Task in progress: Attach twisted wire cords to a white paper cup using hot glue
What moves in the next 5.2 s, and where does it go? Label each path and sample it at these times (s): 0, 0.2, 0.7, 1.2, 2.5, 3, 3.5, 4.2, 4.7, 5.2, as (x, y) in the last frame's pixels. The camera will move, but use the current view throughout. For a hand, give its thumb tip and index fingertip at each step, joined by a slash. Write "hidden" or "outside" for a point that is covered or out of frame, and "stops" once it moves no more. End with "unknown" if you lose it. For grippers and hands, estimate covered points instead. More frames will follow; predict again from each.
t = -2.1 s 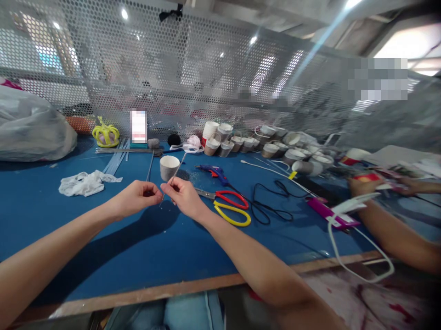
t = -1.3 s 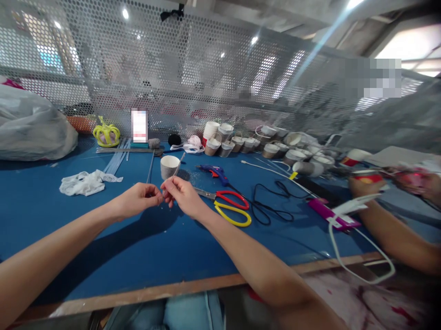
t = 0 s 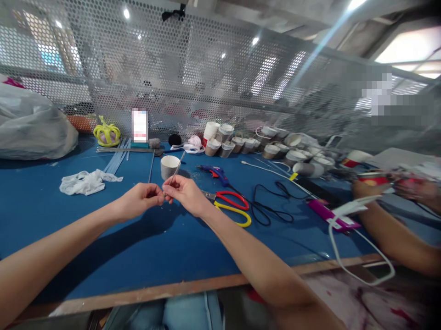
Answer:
left hand: (167, 198)/(162, 203) (167, 199)/(162, 204) (167, 197)/(162, 202) (164, 199)/(160, 202) (167, 198)/(161, 204) (167, 197)/(161, 205) (166, 197)/(159, 204) (166, 194)/(162, 200) (164, 191)/(156, 198) (171, 189)/(165, 194)
right hand: (161, 188)/(164, 187) (161, 191)/(163, 190) (162, 187)/(164, 187) (161, 185)/(167, 190) (161, 187)/(166, 192) (160, 188)/(165, 193) (158, 190)/(163, 193) (161, 186)/(165, 190) (158, 184)/(165, 189) (167, 178)/(171, 184)

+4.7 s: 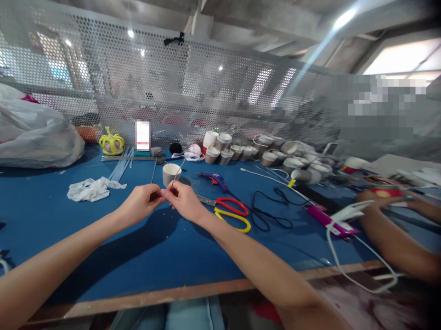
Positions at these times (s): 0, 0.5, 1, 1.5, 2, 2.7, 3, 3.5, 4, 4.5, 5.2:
left hand: (166, 197)/(158, 203) (173, 195)/(167, 200) (168, 198)/(165, 203) (170, 196)/(165, 203) (172, 200)/(166, 205) (172, 203)/(166, 207) stops
right hand: (161, 190)/(167, 196) (169, 185)/(173, 191) (167, 189)/(170, 195) stops

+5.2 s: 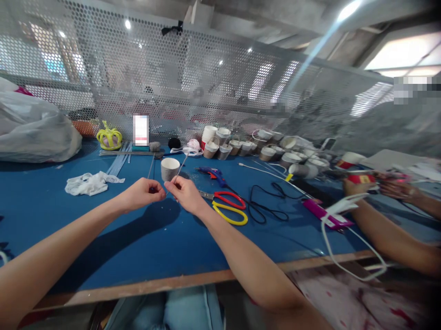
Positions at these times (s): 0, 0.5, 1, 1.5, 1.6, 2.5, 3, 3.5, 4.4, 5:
thin gray wire stick: (178, 173) (176, 173) (175, 173) (176, 174) (176, 174) (175, 174) (172, 166) (157, 159) (149, 166) (150, 165)
left hand: (166, 196)/(161, 200) (168, 195)/(164, 199) (167, 197)/(164, 200) (168, 197)/(164, 200) (168, 197)/(165, 201) (166, 196)/(163, 201) (168, 189)/(163, 195) (165, 180)/(162, 183) (164, 179)/(159, 184) (165, 179)/(159, 186)
right hand: (165, 182)/(171, 190) (163, 184)/(167, 190) (171, 176)/(167, 181) (168, 177)/(173, 185) (166, 181)/(169, 186) (164, 183)/(170, 191) (166, 179)/(166, 189) (163, 185)/(165, 187) stops

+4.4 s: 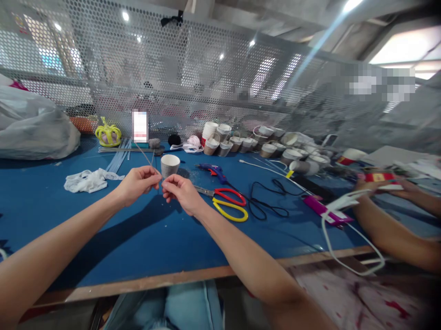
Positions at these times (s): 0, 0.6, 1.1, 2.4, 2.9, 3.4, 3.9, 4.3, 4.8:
thin gray wire stick: (149, 162) (149, 162) (149, 162) (148, 161) (147, 160) (147, 160) (144, 159) (143, 158) (142, 156)
blue hot glue gun: (214, 171) (214, 171) (214, 171) (214, 171) (212, 169) (212, 169) (203, 162) (192, 175) (191, 176)
left hand: (164, 176)/(159, 181) (165, 175)/(159, 183) (163, 170)/(160, 181) (162, 175)/(158, 178) (162, 174)/(157, 178) (160, 173)/(156, 177) (156, 168)/(150, 172) stops
right hand: (162, 183)/(164, 186) (163, 182)/(165, 187) (162, 182)/(164, 187) (162, 182)/(164, 187) (202, 154)/(199, 158) (213, 171)/(214, 169) (196, 172)/(194, 174) (185, 187)/(188, 190) (185, 187)/(189, 192)

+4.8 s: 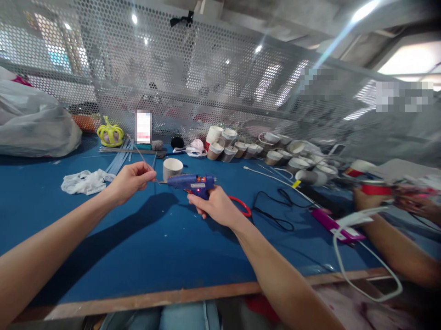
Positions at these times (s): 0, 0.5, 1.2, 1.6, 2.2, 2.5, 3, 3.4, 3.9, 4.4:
blue hot glue gun: (196, 184) (196, 184) (196, 184) (196, 184) (197, 183) (198, 183) (196, 184) (198, 181) (223, 163) (213, 175)
right hand: (188, 196)/(192, 201) (189, 196)/(193, 201) (189, 196)/(193, 202) (189, 196)/(193, 202) (190, 195)/(194, 201) (190, 195)/(194, 201) (189, 196)/(192, 201) (191, 193)/(193, 198) (217, 167)/(217, 175) (214, 175)/(219, 180)

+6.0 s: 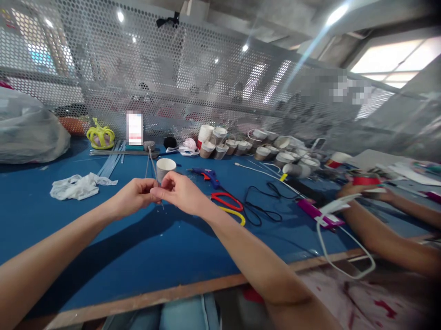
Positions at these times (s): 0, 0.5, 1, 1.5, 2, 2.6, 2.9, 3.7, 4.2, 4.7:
thin gray wire stick: (155, 175) (161, 178) (166, 181) (173, 181) (174, 182) (179, 183) stops
left hand: (162, 196)/(157, 199) (163, 202)/(161, 204) (168, 208)/(167, 210) (166, 202)/(162, 208) (168, 206)/(163, 212) (165, 202)/(163, 207) (164, 204)/(159, 209) (167, 204)/(159, 210) (165, 200)/(160, 207) (163, 205)/(158, 211)
right hand: (151, 190)/(163, 189) (156, 192)/(165, 192) (162, 203)/(158, 203) (164, 195)/(166, 199) (163, 193)/(167, 199) (166, 194)/(170, 198) (167, 194)/(171, 197) (161, 196)/(168, 199) (163, 196)/(169, 198) (165, 194)/(170, 198)

